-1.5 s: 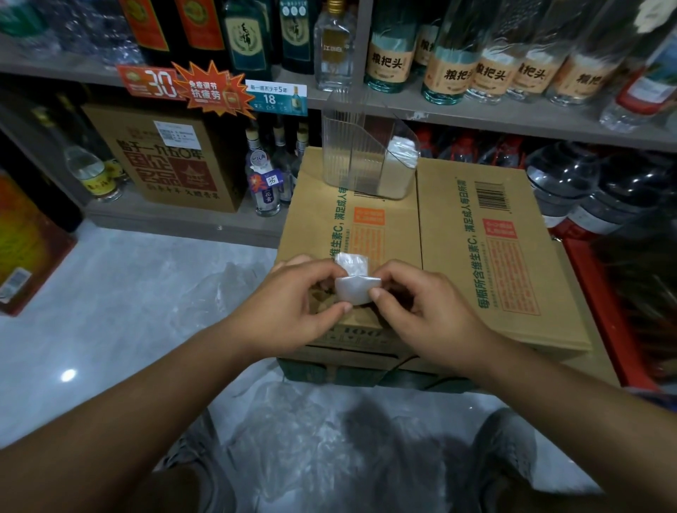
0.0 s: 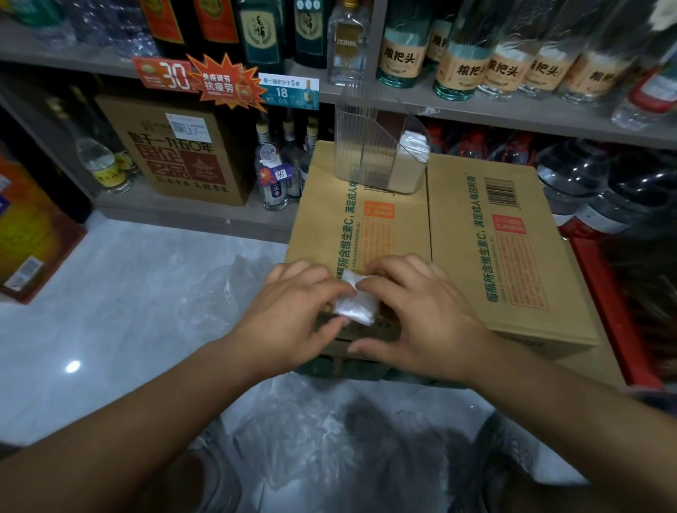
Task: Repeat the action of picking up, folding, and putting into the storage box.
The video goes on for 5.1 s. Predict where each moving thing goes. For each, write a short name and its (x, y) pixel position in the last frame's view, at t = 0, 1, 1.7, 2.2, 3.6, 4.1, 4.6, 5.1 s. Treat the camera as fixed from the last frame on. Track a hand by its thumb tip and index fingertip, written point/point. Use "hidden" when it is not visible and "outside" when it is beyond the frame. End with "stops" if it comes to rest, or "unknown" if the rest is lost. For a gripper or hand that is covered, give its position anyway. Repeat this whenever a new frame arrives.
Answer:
translucent white plastic bag: (357, 301) (443, 110) (418, 114) (417, 120) (410, 135) (409, 137) (408, 138) (417, 134)
left hand: (348, 319)/(352, 296) (361, 194)/(337, 160) (370, 110)/(348, 99) (369, 107)/(348, 103) (370, 109)/(348, 105) (369, 109)/(349, 104) (369, 111)/(351, 109) (375, 105)/(340, 114)
right hand: (352, 339)/(359, 292) (450, 109)/(446, 111) (428, 133)/(428, 128) (424, 128)/(424, 127) (403, 140)/(410, 151) (395, 185)/(409, 148) (390, 180)/(403, 138) (405, 175)/(417, 131)

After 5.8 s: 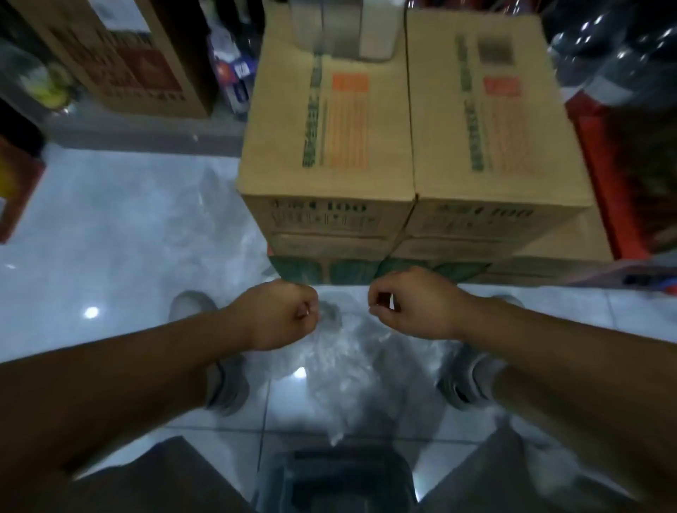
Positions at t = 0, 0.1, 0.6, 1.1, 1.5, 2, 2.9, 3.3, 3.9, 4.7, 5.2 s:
translucent white plastic bag: (344, 354) (344, 354) (343, 343) (347, 331) (368, 302) (400, 65) outside (419, 27) (436, 79) (378, 22) (350, 26)
left hand: (318, 312)/(308, 322) (313, 337)/(305, 342) (331, 356)/(328, 345) (318, 306)/(316, 303) (354, 223)/(348, 225) (359, 67)/(322, 8) (378, 79)/(374, 89) (409, 109)/(387, 78) (378, 157)/(384, 157) (320, 104)/(317, 102) (300, 110)/(301, 110)
right hand: (373, 307)/(375, 308) (382, 328)/(384, 328) (374, 334)/(371, 326) (390, 306)/(400, 296) (389, 279)/(399, 228) (418, 71)/(418, 71) (380, 109)/(378, 65) (402, 38)/(411, 51) (433, 4)/(453, 20) outside/(467, 6) (409, 148)/(404, 133)

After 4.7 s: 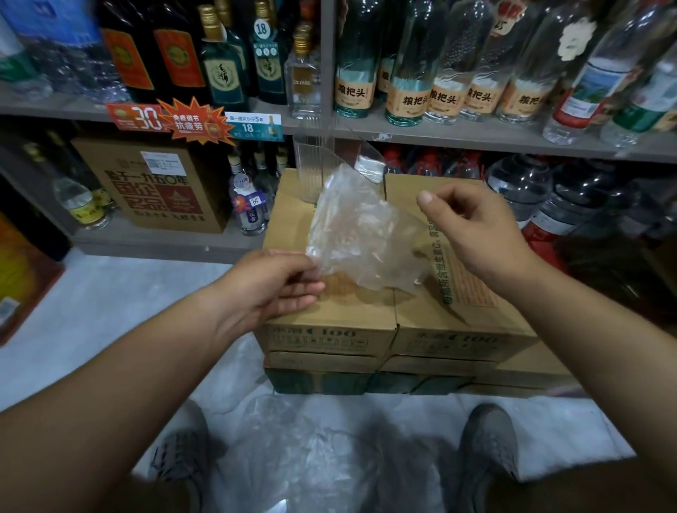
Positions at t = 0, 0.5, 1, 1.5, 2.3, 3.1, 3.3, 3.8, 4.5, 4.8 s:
translucent white plastic bag: (360, 233) (343, 234) (324, 247) (333, 257) (342, 259) (355, 271) (358, 265) (353, 270) (349, 265) (359, 265)
left hand: (319, 261)/(317, 260) (304, 264)/(304, 263) (265, 264)/(266, 271) (270, 272)/(270, 279) (302, 199)/(304, 208) (292, 218)/(289, 229) (294, 206)/(294, 215) (330, 259)/(314, 240) (327, 274)/(320, 246) (327, 282)/(318, 246)
right hand: (419, 196)/(420, 212) (388, 295)/(383, 284) (417, 290)/(420, 285) (431, 295)/(439, 289) (436, 261)/(439, 259) (451, 227)/(450, 227) (450, 217)/(445, 221) (372, 248)/(376, 223) (368, 280)/(372, 239) (395, 287)/(403, 243)

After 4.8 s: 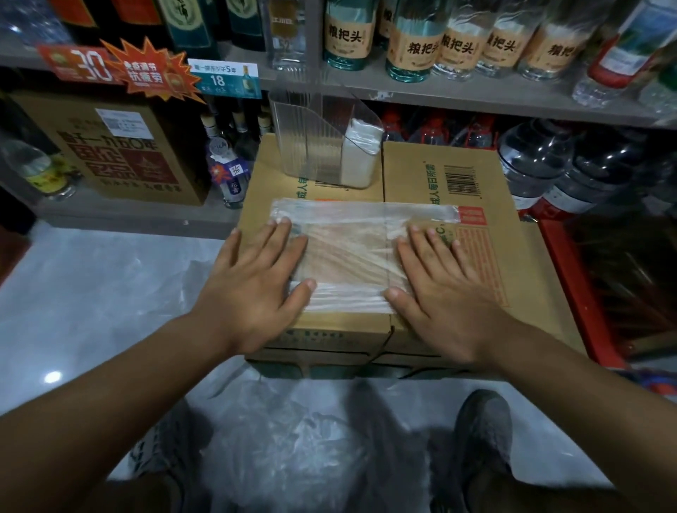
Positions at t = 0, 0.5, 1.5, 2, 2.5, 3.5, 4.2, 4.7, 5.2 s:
translucent white plastic bag: (349, 256) (346, 256) (337, 230) (337, 227) (341, 253) (342, 258) (341, 248) (339, 241) (346, 243)
left hand: (310, 277)/(301, 230) (322, 296)/(318, 274) (308, 234)/(290, 223) (298, 219)/(277, 212) (321, 250)/(319, 215) (325, 279)/(311, 222) (306, 260)/(305, 266) (279, 228)/(267, 237) (316, 260)/(310, 216)
right hand: (391, 284)/(402, 230) (375, 309)/(375, 307) (383, 226)/(374, 228) (368, 206)/(363, 206) (354, 236)/(349, 235) (365, 297)/(369, 264) (371, 268)/(377, 257) (393, 224)/(398, 238) (392, 229)/(396, 235)

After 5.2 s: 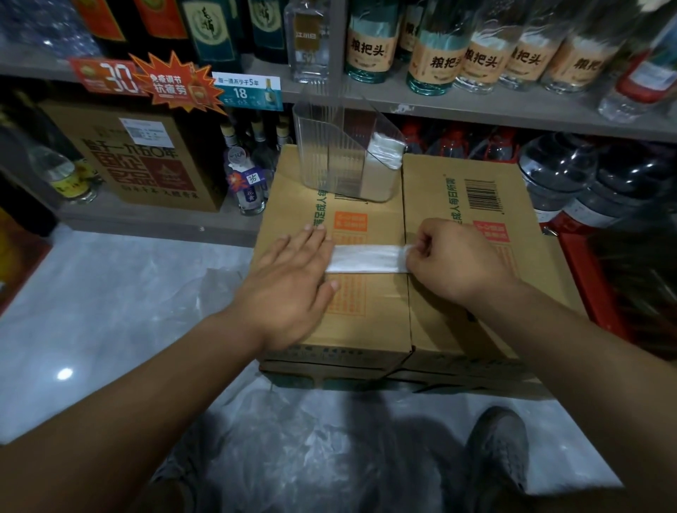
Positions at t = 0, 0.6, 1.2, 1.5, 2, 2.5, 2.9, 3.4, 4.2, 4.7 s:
translucent white plastic bag: (366, 258) (362, 259) (350, 262) (344, 263) (349, 261) (357, 246) (371, 261) (356, 272) (349, 260) (351, 256)
left hand: (336, 276)/(330, 230) (338, 283)/(327, 230) (316, 277)/(317, 272) (323, 274)/(320, 276) (334, 277)/(322, 230) (360, 287)/(357, 267) (362, 293)/(359, 274) (356, 290)/(354, 258) (340, 298)/(328, 244) (340, 301)/(326, 247)
right hand: (413, 245)/(417, 252) (375, 292)/(380, 238) (360, 285)/(360, 263) (360, 275)/(359, 270) (369, 276)/(364, 277) (365, 270)/(366, 269) (390, 214)/(389, 219) (369, 230)/(367, 229) (386, 234)/(382, 233) (400, 234)/(382, 223)

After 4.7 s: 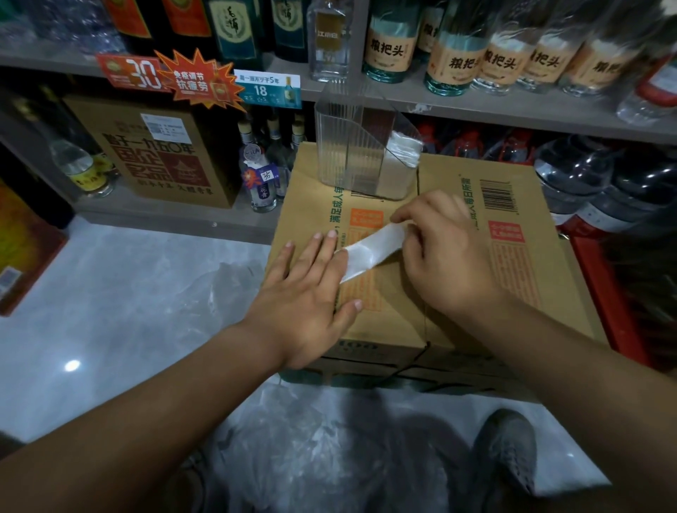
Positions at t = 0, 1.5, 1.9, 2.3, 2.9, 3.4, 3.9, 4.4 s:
translucent white plastic bag: (368, 252) (359, 266) (365, 265) (367, 268) (363, 312) (371, 310) (374, 274) (445, 104)
left hand: (357, 295)/(343, 242) (351, 293)/(352, 260) (358, 266)/(353, 265) (364, 271)/(358, 239) (367, 343)/(362, 304) (368, 332)/(370, 310) (364, 287)/(353, 292) (349, 183)/(327, 153)
right hand: (417, 231)/(400, 220) (369, 282)/(375, 284) (369, 256)/(375, 244) (382, 253)/(380, 247) (376, 292)/(361, 286) (379, 328)/(378, 318) (381, 278)/(382, 276) (456, 103)/(457, 108)

